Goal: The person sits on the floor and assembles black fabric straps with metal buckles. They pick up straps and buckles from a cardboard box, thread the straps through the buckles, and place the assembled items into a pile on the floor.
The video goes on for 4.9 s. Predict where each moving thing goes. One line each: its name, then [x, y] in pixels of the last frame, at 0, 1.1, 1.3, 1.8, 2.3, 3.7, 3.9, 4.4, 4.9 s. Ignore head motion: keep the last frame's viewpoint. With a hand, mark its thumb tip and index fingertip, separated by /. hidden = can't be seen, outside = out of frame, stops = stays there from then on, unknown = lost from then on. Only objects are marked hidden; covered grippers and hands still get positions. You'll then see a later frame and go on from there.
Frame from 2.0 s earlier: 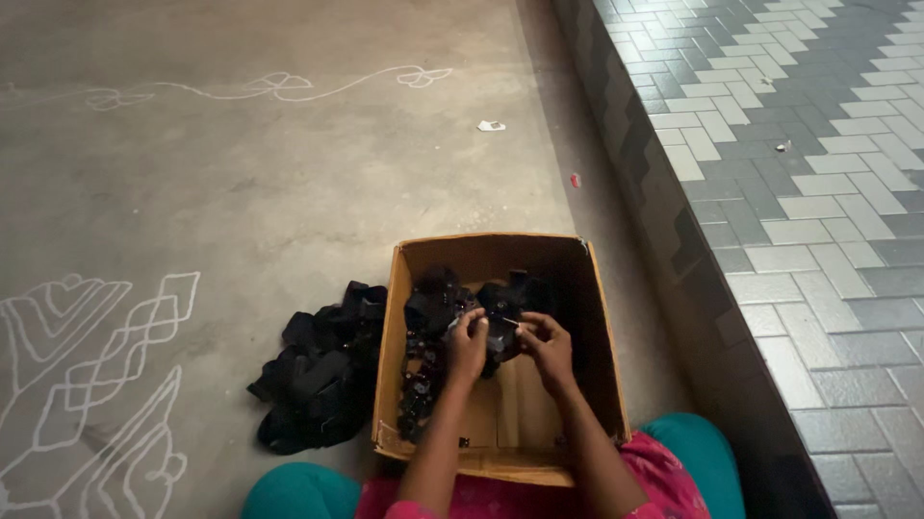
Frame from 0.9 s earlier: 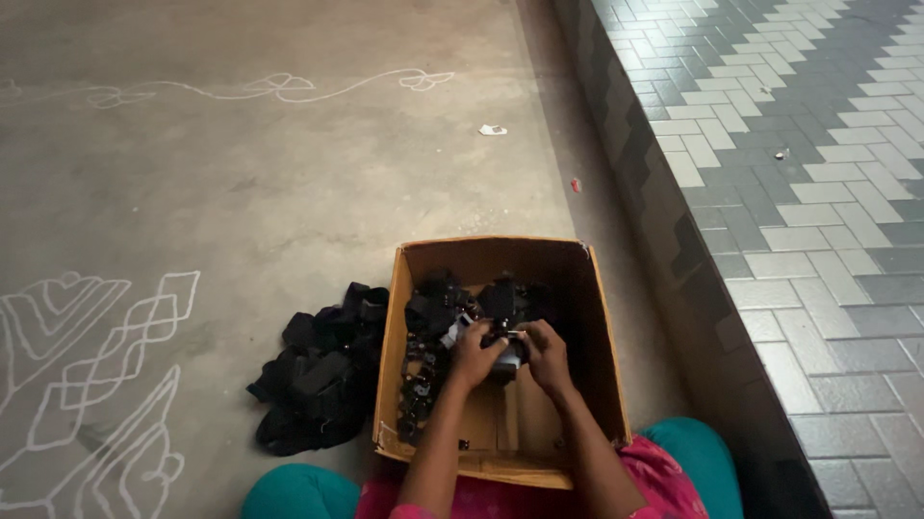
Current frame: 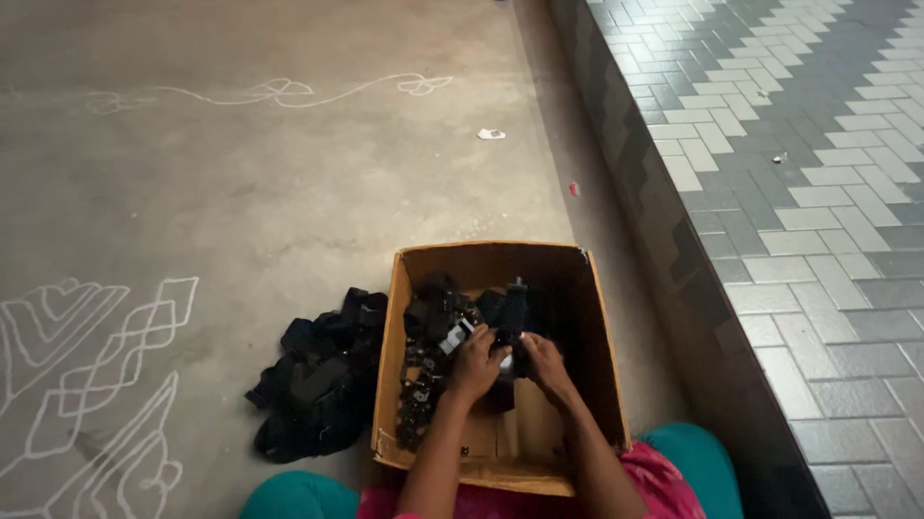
black strap with buckle and clamp: [510, 360] [510, 367] [505, 356] [505, 360] [507, 369] [458, 359] [469, 367] [478, 354] [475, 347]
left hand: [511, 346]/[504, 332] [506, 337]/[507, 335] [499, 333]/[498, 324] [494, 335]/[500, 331] [498, 340]/[499, 352] [465, 365]/[468, 361] [471, 377]/[468, 358] [452, 359]/[451, 366] [441, 363]/[438, 361]
right hand: [526, 335]/[514, 344] [520, 333]/[524, 345] [524, 331]/[521, 343] [521, 333]/[518, 324] [519, 334]/[522, 339] [493, 388]/[485, 343] [484, 400]/[481, 354] [537, 340]/[536, 327] [533, 329]/[521, 328]

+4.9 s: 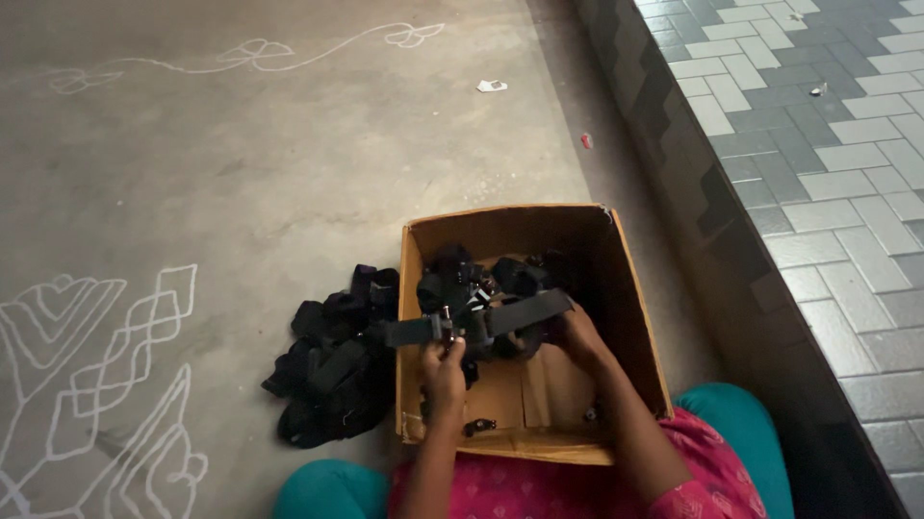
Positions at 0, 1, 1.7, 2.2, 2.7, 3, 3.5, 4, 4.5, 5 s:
black strap with buckle and clamp: [494, 323] [509, 365] [511, 366] [513, 367] [513, 366] [512, 367] [508, 371] [429, 326] [344, 342] [308, 354]
left hand: [461, 342]/[457, 340] [493, 358]/[506, 362] [500, 353]/[498, 366] [503, 358]/[495, 358] [501, 358]/[493, 352] [503, 354]/[494, 359] [499, 352]/[493, 366] [427, 331]/[432, 341] [317, 347]/[320, 350] [313, 349]/[308, 351]
right hand: [553, 299]/[540, 299] [522, 332]/[511, 328] [514, 340]/[512, 341] [516, 339]/[513, 343] [515, 342]/[514, 347] [516, 342]/[513, 344] [513, 341]/[511, 339] [538, 316]/[540, 317] [538, 325]/[537, 322] [539, 326]/[538, 322]

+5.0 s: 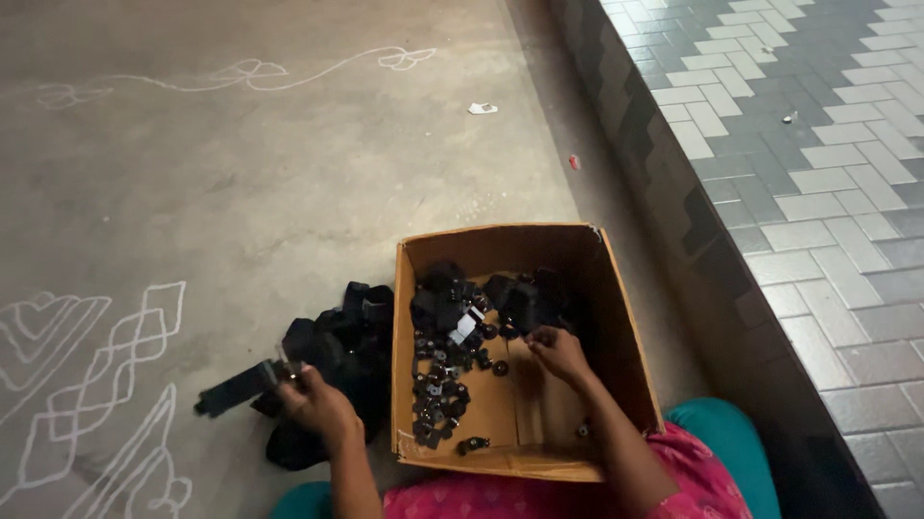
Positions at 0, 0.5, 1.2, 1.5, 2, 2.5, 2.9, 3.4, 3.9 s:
black strap with buckle and clamp: [525, 303] [525, 303] [535, 314] [538, 330] [540, 344] [542, 347] [522, 345] [541, 343] [537, 334]
left hand: [305, 366]/[300, 368] [343, 372]/[306, 396] [396, 351]/[391, 335] [455, 360]/[462, 351] [500, 376]/[497, 349] [509, 340]/[509, 328] [482, 319]/[489, 313] [522, 328]/[522, 324] [521, 334]/[513, 317]
right hand: [532, 344]/[530, 340] [538, 343]/[534, 339] [551, 332]/[553, 321] [557, 328]/[557, 313] [556, 318]/[544, 319] [548, 317]/[537, 320] [537, 321]/[532, 318] [523, 337]/[522, 319] [537, 331]/[535, 315]

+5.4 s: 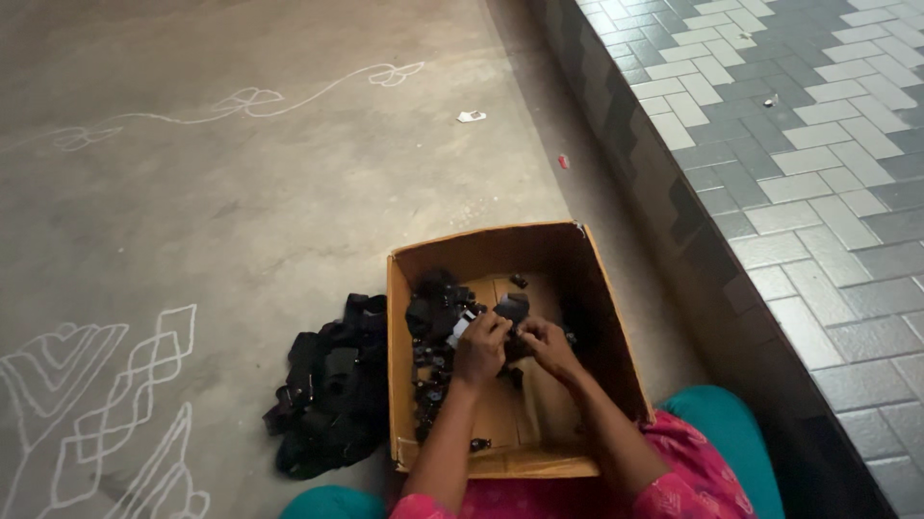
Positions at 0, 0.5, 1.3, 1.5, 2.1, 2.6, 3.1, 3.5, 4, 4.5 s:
black strap with buckle and clamp: [510, 332] [508, 338] [492, 333] [490, 336] [496, 332] [525, 345] [539, 355] [521, 346] [504, 331] [506, 336]
left hand: [500, 333]/[508, 322] [506, 342]/[502, 330] [456, 302]/[463, 300] [449, 300]/[459, 321] [457, 299]/[469, 303] [512, 346]/[489, 312] [536, 386]/[532, 333] [517, 336]/[507, 321] [496, 313]/[483, 314] [492, 315]/[494, 313]
right hand: [523, 335]/[520, 333] [515, 342]/[513, 334] [501, 346]/[515, 316] [521, 324]/[525, 322] [554, 298]/[541, 296] [573, 295]/[557, 285] [575, 296]/[549, 289] [556, 300]/[544, 298] [538, 309]/[541, 305] [530, 314]/[524, 325]

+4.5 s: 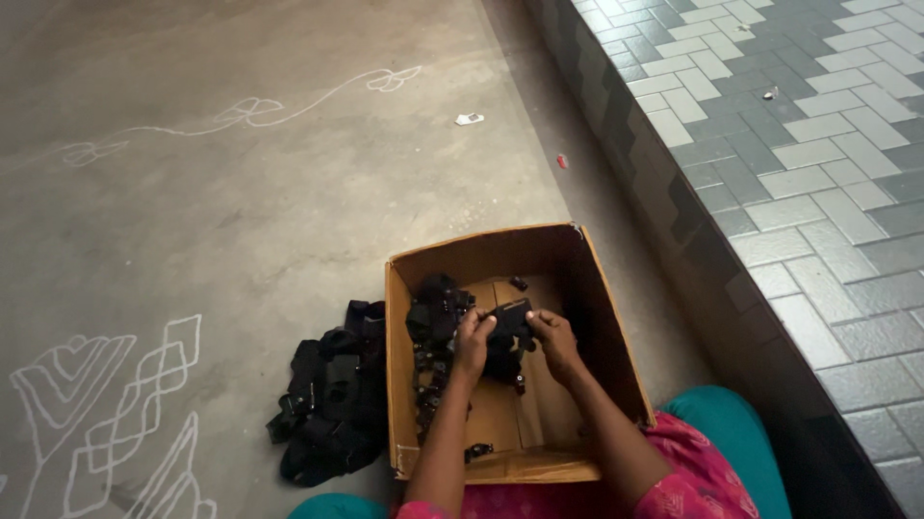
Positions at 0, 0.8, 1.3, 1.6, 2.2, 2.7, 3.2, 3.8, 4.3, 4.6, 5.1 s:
left hand: [492, 317]/[494, 315] [508, 327]/[500, 320] [495, 326]/[491, 311] [498, 327]/[492, 319] [515, 334]/[508, 333] [516, 342]/[506, 325] [505, 327]/[494, 317] [505, 328]/[497, 321] stops
right hand: [530, 315]/[524, 326] [531, 316]/[533, 307] [519, 328]/[520, 319] [518, 333]/[519, 327] [539, 314]/[537, 305] [534, 318]/[535, 304] [529, 323]/[532, 311] [512, 334]/[521, 311] [518, 331]/[524, 316] [520, 331]/[522, 318] [523, 331]/[522, 324]

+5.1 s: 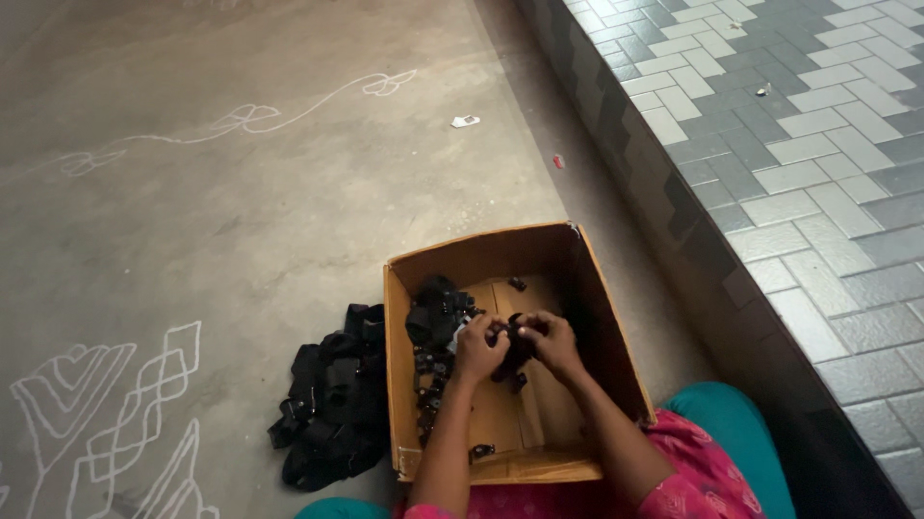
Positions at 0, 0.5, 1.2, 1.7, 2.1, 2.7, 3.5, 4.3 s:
black strap with buckle and clamp: [513, 347] [509, 350] [519, 328] [514, 335] [515, 335] [515, 335] [512, 345] [521, 346]
left hand: [503, 332]/[502, 321] [504, 325]/[496, 317] [521, 340]/[507, 321] [510, 326]/[496, 318] [504, 324]/[499, 312] [511, 329]/[497, 327] [491, 323]/[487, 327] [502, 328]/[505, 333]
right hand: [522, 331]/[522, 324] [515, 337]/[513, 318] [537, 313]/[521, 314] [523, 325]/[526, 300] [531, 322]/[531, 298] [529, 320]/[523, 304] [526, 325]/[522, 317] [546, 311]/[538, 307]

